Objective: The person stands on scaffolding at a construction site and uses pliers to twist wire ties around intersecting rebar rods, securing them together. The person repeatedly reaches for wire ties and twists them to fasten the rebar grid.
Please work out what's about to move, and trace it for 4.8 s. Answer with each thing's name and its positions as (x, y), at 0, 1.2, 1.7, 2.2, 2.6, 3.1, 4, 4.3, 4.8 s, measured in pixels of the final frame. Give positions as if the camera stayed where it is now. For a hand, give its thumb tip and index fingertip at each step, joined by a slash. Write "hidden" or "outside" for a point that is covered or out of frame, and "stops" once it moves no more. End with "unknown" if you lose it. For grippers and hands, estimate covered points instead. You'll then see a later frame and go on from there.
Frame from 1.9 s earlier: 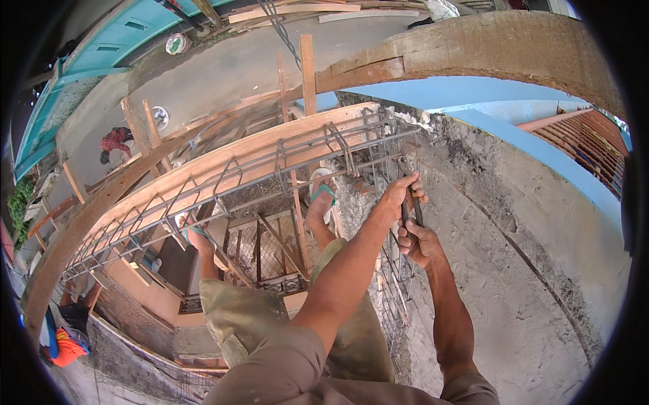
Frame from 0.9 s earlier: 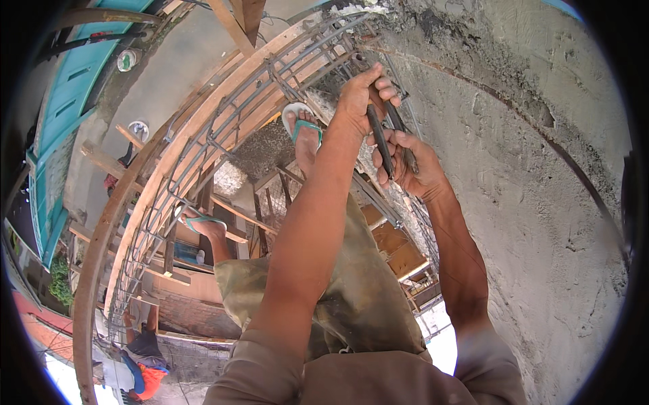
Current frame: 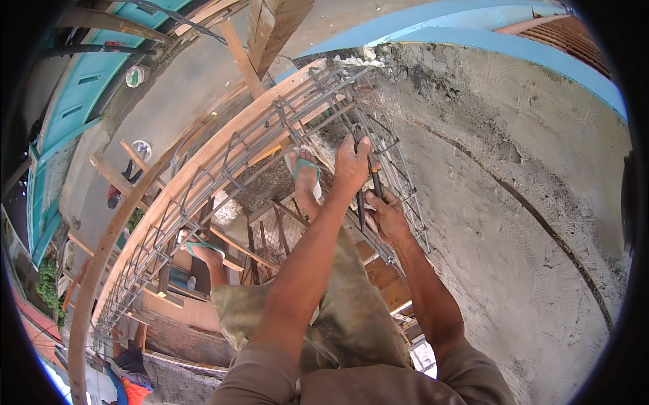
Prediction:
black pliers with orange bands: (366, 177) (403, 177) stops
long cement-crusted rebar rod: hidden hidden (409, 245) (398, 233) (397, 235) (402, 235) (467, 300) (512, 358) (572, 379)
thin wire tie: hidden (170, 165) hidden hidden hidden hidden (197, 234) (128, 325) outside
left hand: (365, 139)/(359, 141) (174, 170)/(200, 157) (190, 201)/(210, 192) (204, 200)/(218, 194) (217, 199)/(230, 193) (223, 199)/(236, 196) (194, 245)/(219, 234) (133, 344)/(164, 315) unknown
right hand: (368, 194)/(364, 195) (390, 212)/(403, 206) (411, 265)/(414, 263) (409, 254)/(410, 261) (406, 266)/(405, 260) (413, 252)/(415, 247) (480, 300)/(481, 303) (528, 361)/(524, 363) unknown

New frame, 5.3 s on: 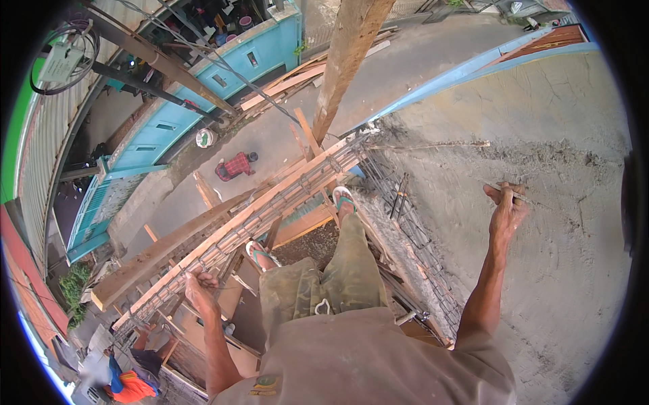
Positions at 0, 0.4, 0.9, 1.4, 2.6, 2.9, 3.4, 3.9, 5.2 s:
long cement-crusted rebar rod: (500, 187) (499, 181) (491, 184) (482, 198) (429, 138) (419, 124) (424, 123) (414, 128) (414, 128)
thin wire tie: (191, 272) (205, 267) (208, 266) (212, 261) (215, 260) (219, 253) (232, 204) (318, 203) (368, 143)
left hand: (186, 274)/(200, 269) (200, 268)/(214, 265) (203, 265)/(218, 263) (207, 261)/(222, 258) (212, 259)/(226, 258) (216, 254)/(230, 252) (232, 203)/(250, 201) (313, 202)/(326, 201) (364, 141)/(355, 146)
right hand: (507, 184)/(502, 191) (502, 171)/(494, 179) (499, 180)/(490, 184) (487, 194)/(478, 196) (428, 135)/(429, 133) (417, 123)/(418, 121) (412, 131)/(421, 114) (330, 226)/(329, 217) (382, 147)/(380, 148)

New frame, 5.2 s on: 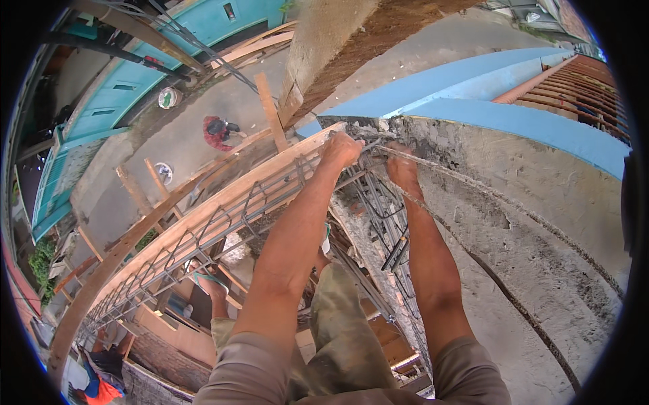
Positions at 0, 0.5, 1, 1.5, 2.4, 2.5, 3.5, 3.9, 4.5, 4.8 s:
thin wire tie: (368, 146) (371, 144) (375, 145) (375, 152) (381, 140) (379, 140) (394, 132) (386, 135) (397, 126) (388, 134)
left hand: (363, 143)/(347, 146) (367, 137)/(362, 139) (376, 141)/(372, 138) (375, 154)/(374, 141) (375, 142)/(379, 141) (374, 142)/(379, 140) (385, 134)/(384, 133) (382, 132)/(383, 132) (380, 137)/(375, 124) (378, 138)/(375, 127)
right hand: (388, 155)/(385, 156) (389, 150)/(384, 149) (397, 162)/(390, 160) (383, 166)/(379, 159) (399, 296)/(398, 278) (398, 288)/(397, 269) (380, 109)/(382, 109) (390, 146)/(388, 140) (409, 128)/(414, 127) (394, 131)/(397, 128)

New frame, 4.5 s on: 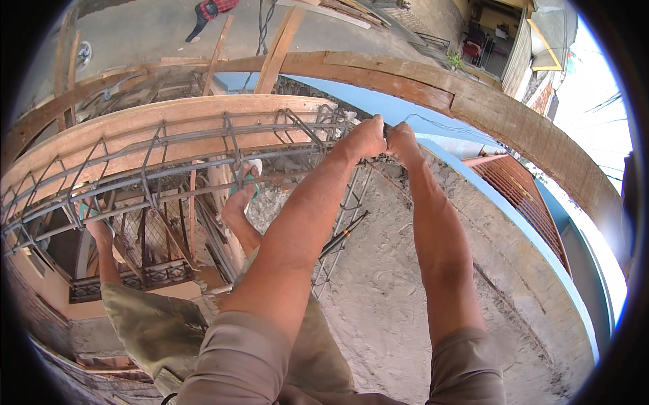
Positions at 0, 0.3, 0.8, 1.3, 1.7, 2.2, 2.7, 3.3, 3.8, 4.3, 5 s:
black pliers with orange bands: (346, 232) (346, 232) (346, 232) (346, 232) (340, 228) (352, 260) (352, 152) (412, 137) (402, 133) (398, 126) (423, 144)
left hand: (379, 139)/(377, 126) (375, 139)/(374, 128) (373, 134)/(373, 118) (260, 168)/(250, 139) (209, 187)/(178, 156) (199, 175)/(185, 149) (194, 165)/(193, 148) (190, 182)/(189, 156) (189, 186)/(185, 157) (390, 190)/(391, 160) (417, 178)/(412, 126)
right hand: (388, 142)/(391, 143) (393, 142)/(395, 141) (387, 141)/(388, 142) (342, 201)/(351, 193) (336, 226)/(346, 228) (351, 266)/(347, 267) (375, 169)/(360, 143) (426, 147)/(422, 139) (419, 138)/(412, 127) (424, 84)/(424, 84) (436, 141)/(432, 127)

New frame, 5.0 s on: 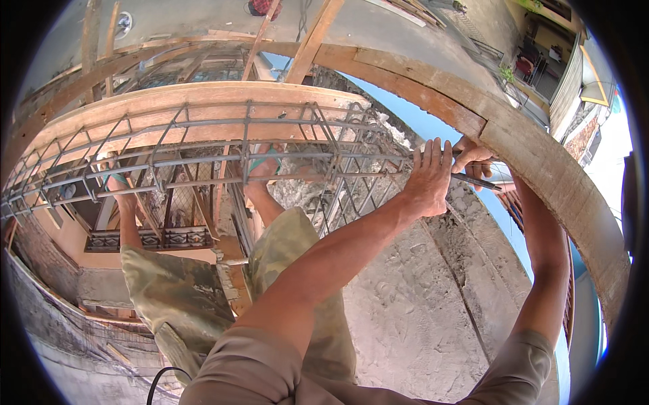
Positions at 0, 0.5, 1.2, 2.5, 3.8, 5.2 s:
black pliers with orange bands: (452, 167) (450, 167) (461, 160) (454, 154) (450, 149) (462, 161)
left hand: (439, 200)/(445, 143) (446, 173)/(448, 152) (458, 169)/(460, 149) (465, 167)/(460, 139) (465, 168)/(457, 136) (458, 164)/(461, 155)
right hand: (467, 166)/(466, 150) (468, 172)/(467, 157) (481, 157)/(478, 136) (487, 161)/(486, 150) (492, 144)/(481, 124) (481, 155)/(479, 130)

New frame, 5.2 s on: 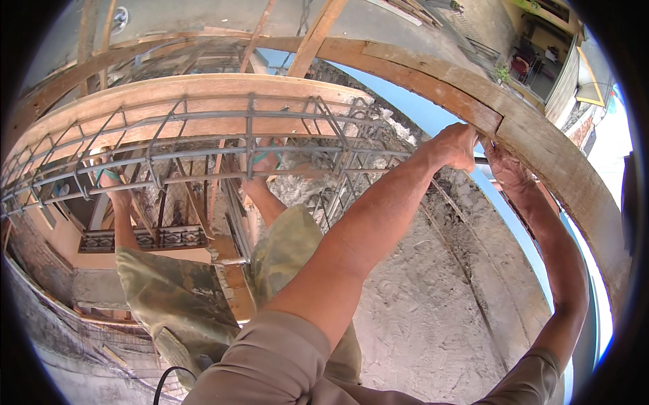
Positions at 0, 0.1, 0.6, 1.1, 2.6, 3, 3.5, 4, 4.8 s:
black pliers with orange bands: (471, 158) (474, 159) (469, 171) (472, 160) (466, 158) (474, 164) (467, 162) (448, 141) (221, 176)
left hand: (465, 161)/(468, 152) (465, 161)/(467, 152) (477, 181)/(477, 167) (476, 172)/(476, 151) (475, 174)/(468, 156) (469, 182)/(469, 168) (464, 168)/(467, 154) (415, 151)/(402, 134) (215, 137)/(223, 129)
right hand: (487, 152)/(485, 127) (485, 150)/(482, 125) (499, 186)/(498, 157) (475, 167)/(471, 149) (499, 179)/(492, 154) (496, 172)/(488, 144) (493, 185)/(497, 161) (472, 147)/(485, 162) (230, 231)/(240, 218)

